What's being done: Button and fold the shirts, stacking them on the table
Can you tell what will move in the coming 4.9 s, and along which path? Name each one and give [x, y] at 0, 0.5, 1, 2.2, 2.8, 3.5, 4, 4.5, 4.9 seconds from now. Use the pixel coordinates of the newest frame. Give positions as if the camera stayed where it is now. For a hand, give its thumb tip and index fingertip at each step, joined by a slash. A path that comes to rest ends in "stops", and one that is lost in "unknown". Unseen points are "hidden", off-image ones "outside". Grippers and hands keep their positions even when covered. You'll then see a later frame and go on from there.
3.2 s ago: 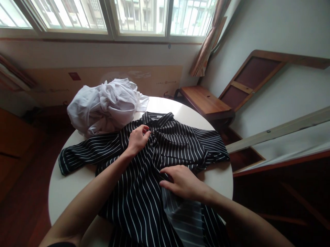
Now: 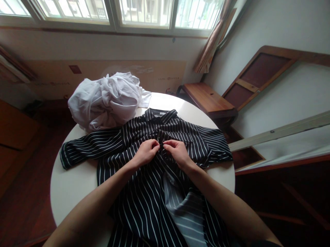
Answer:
black shirt with white stripes: [158, 167] [158, 167] [158, 167] [158, 167] [158, 167] [158, 168] [157, 165] [160, 152] [159, 148]
left hand: [159, 146]/[160, 149] [159, 146]/[161, 149] [160, 146]/[161, 148] [162, 144]/[162, 151] [163, 144]/[163, 148] [162, 149]/[161, 150] [156, 142]/[152, 130] [155, 132]/[153, 120] [151, 125]/[151, 114]
right hand: [163, 145]/[162, 144] [163, 146]/[162, 144] [163, 145]/[162, 144] [164, 147]/[163, 147] [165, 147]/[164, 149] [166, 144]/[171, 143] [171, 136]/[173, 125] [172, 123]/[172, 116] [172, 117]/[172, 110]

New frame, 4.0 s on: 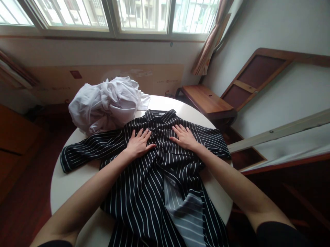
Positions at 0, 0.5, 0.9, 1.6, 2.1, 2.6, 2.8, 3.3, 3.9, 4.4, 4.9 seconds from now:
black shirt with white stripes: [157, 167] [159, 154] [159, 150] [160, 157] [160, 159] stops
left hand: [155, 144]/[152, 132] [154, 134]/[152, 122] [151, 127]/[150, 116] [155, 147]/[159, 134] [153, 185]/[153, 171] [152, 190]/[162, 193] [139, 192]/[153, 199] [159, 160]/[152, 159] [161, 149]/[157, 146] stops
right hand: [170, 138]/[172, 127] [171, 125]/[170, 118] [171, 119]/[171, 112] [187, 212]/[175, 197] [173, 160]/[162, 152] [169, 155]/[165, 158] [173, 152]/[168, 154] [167, 155]/[166, 158] [166, 152]/[171, 147] [166, 155]/[166, 150] [166, 155]/[164, 148]

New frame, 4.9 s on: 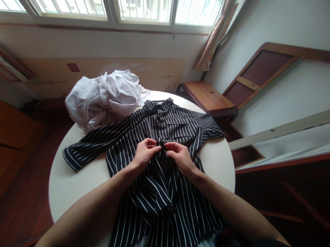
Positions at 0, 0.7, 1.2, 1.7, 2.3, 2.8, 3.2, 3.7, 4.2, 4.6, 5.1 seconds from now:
left hand: [162, 147]/[156, 144] [162, 148]/[156, 145] [161, 148]/[156, 144] [161, 148]/[155, 145] [159, 150]/[154, 144] [161, 151]/[157, 146] [162, 149]/[158, 145] [161, 150]/[153, 147] [160, 149]/[155, 147] [160, 151]/[157, 147] [136, 111]/[134, 110]
right hand: [167, 153]/[164, 146] [162, 150]/[163, 148] [164, 151]/[162, 151] [164, 147]/[169, 147] [163, 149]/[162, 151] [164, 147]/[163, 149] [165, 148]/[164, 151] [164, 149]/[163, 152] [165, 150]/[162, 153] [166, 147]/[167, 149] [179, 121]/[182, 117]

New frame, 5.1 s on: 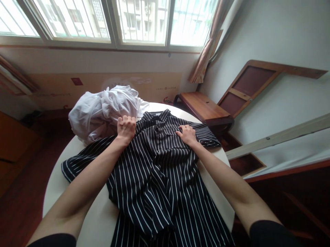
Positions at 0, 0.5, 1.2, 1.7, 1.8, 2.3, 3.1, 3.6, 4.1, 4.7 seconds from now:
black shirt with white stripes: [162, 165] [163, 156] [162, 157] [160, 157] [160, 157] [159, 158] [162, 163] stops
left hand: [135, 123]/[134, 122] [142, 117]/[142, 117] [141, 122]/[143, 124] [156, 191]/[161, 173] [147, 182]/[152, 178] [125, 190]/[137, 185] [152, 198]/[154, 198] [139, 209]/[141, 197] [124, 198]/[128, 197] [144, 203]/[148, 201]
right hand: [177, 132]/[179, 127] [180, 114]/[180, 113] [169, 137]/[171, 129] [170, 200]/[164, 168] [174, 212]/[165, 189] [202, 219]/[200, 222] [191, 226]/[190, 234] [198, 208]/[197, 213] [199, 222]/[196, 225] [185, 203]/[180, 198]

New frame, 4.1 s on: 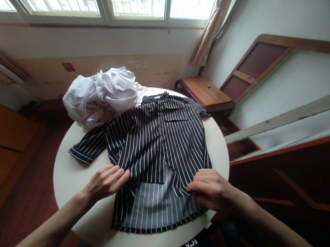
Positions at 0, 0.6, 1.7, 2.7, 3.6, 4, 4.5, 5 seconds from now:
black shirt with white stripes: [160, 145] [160, 144] [162, 144] [164, 134] [165, 137] [164, 138] stops
left hand: [126, 174]/[129, 173] [144, 178]/[148, 176] [147, 126]/[156, 122] [156, 94]/[158, 96] [156, 89]/[157, 86] [165, 115]/[163, 107] [163, 118]/[158, 110] [160, 127]/[160, 116]
right hand: [194, 191]/[192, 194] [182, 176]/[178, 173] [175, 117]/[175, 118] [168, 90]/[167, 92] [170, 91]/[166, 89] [166, 100]/[167, 94] [166, 104]/[166, 98] [160, 107]/[159, 101]

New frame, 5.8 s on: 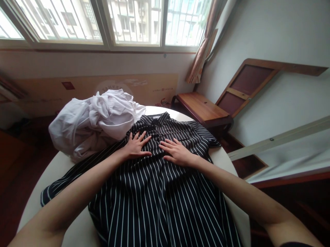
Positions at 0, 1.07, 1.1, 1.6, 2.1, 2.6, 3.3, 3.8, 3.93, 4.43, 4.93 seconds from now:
black shirt with white stripes: [162, 167] [163, 169] [163, 169] [163, 170] [162, 174] [165, 176] [163, 179] [162, 180] [161, 181] [160, 180] [158, 176]
left hand: [151, 155]/[151, 137] [160, 161]/[161, 148] [160, 161]/[162, 147] [157, 183]/[164, 163] [154, 182]/[161, 162] [150, 205]/[163, 181] [147, 214]/[154, 211] [135, 188]/[134, 182] [134, 187]/[135, 188] outside/[165, 217] outside
right hand: [164, 155]/[159, 144] [172, 154]/[169, 150] [172, 154]/[168, 150] [173, 164]/[167, 158] [175, 184]/[169, 170] [188, 182]/[185, 184] [178, 219]/[167, 191] [179, 208]/[171, 187] [179, 208]/[171, 187] [169, 147]/[167, 132] [158, 161]/[155, 150]

